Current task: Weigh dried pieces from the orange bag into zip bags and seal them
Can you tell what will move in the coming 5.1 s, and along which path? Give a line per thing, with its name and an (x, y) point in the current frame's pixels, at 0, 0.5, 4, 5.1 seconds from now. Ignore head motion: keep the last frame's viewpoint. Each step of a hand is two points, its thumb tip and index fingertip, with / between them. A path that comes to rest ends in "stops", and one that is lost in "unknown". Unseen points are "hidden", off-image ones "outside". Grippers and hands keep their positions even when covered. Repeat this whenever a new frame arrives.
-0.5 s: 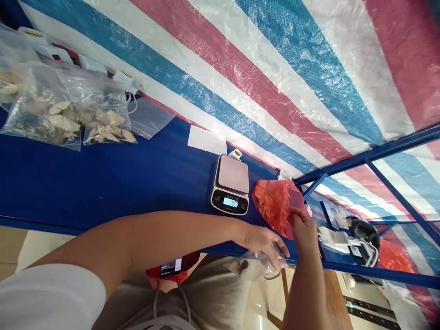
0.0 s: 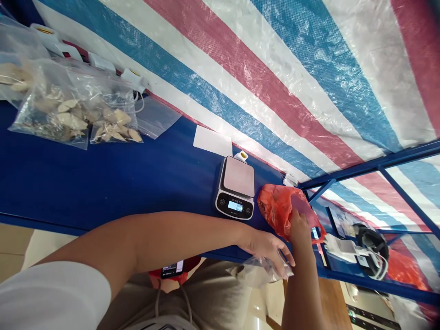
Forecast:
clear zip bag with a few dried pieces: (258, 271) (260, 271) (268, 262) (244, 180)
left hand: (276, 284)/(292, 268) (282, 286)/(291, 267) (286, 253)/(301, 248) (223, 137)/(219, 134)

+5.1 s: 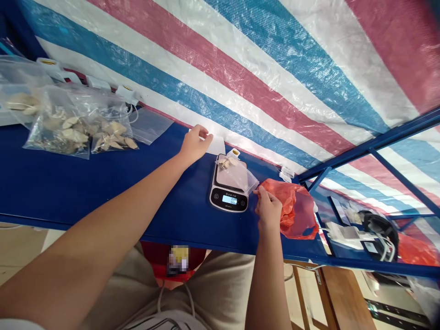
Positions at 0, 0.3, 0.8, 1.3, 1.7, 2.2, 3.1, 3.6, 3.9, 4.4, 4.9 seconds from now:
pale dried piece: hidden hidden hidden hidden hidden hidden hidden hidden (262, 208) (253, 199) (240, 177)
left hand: (212, 137)/(208, 134) (207, 138)/(204, 145) (207, 137)/(195, 142) (204, 140)/(194, 143) (206, 141)/(200, 146) (207, 142)/(201, 146) (208, 142)/(202, 146) stops
right hand: (259, 185)/(254, 193) (265, 193)/(262, 203) (258, 198)/(266, 196) (255, 197)/(257, 196) (257, 196)/(259, 197) (257, 196)/(257, 198) (319, 218)/(314, 219) (287, 212)/(282, 212) (265, 210)/(264, 205) (258, 203)/(259, 204) (265, 195)/(264, 197)

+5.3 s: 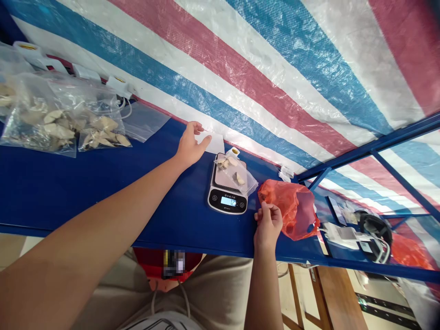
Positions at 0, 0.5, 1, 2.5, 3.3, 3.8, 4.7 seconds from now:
left hand: (209, 138)/(201, 129) (209, 137)/(193, 144) (211, 143)/(197, 149) (211, 146)/(197, 148) (210, 147)/(198, 149) (210, 147)/(197, 148) (206, 133)/(204, 134)
right hand: (264, 200)/(268, 210) (262, 201)/(272, 225) (265, 201)/(265, 212) (297, 214)/(296, 211) (254, 199)/(250, 195) (253, 196)/(253, 193) (265, 202)/(267, 223)

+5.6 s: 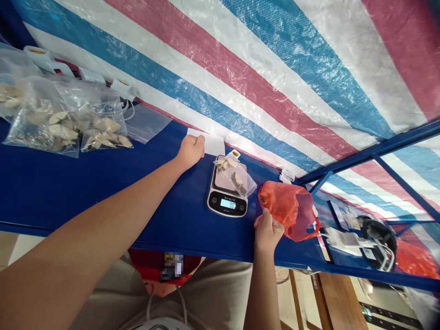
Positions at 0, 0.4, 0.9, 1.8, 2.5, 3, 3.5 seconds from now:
clear zip bag with a few dried pieces: (235, 175) (233, 175) (245, 179) (239, 188) (239, 179) stops
left hand: (202, 137)/(202, 155) (206, 134)/(206, 152) (207, 134)/(206, 152) (208, 136)/(206, 153) (209, 138)/(206, 143) stops
right hand: (265, 208)/(258, 227) (248, 187)/(248, 185) (268, 167)/(257, 164) (267, 174)/(256, 170) (262, 206)/(269, 229) (263, 205)/(265, 219) (274, 197)/(277, 198)

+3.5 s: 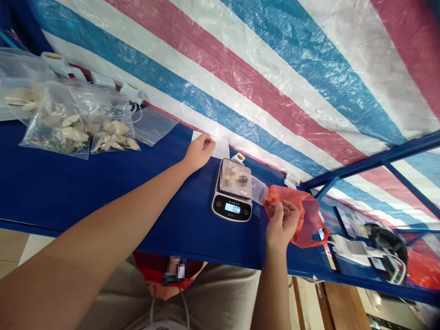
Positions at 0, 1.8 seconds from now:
clear zip bag with a few dried pieces: (243, 183) (226, 141)
right hand: (279, 203)/(282, 203) (250, 145)/(243, 152)

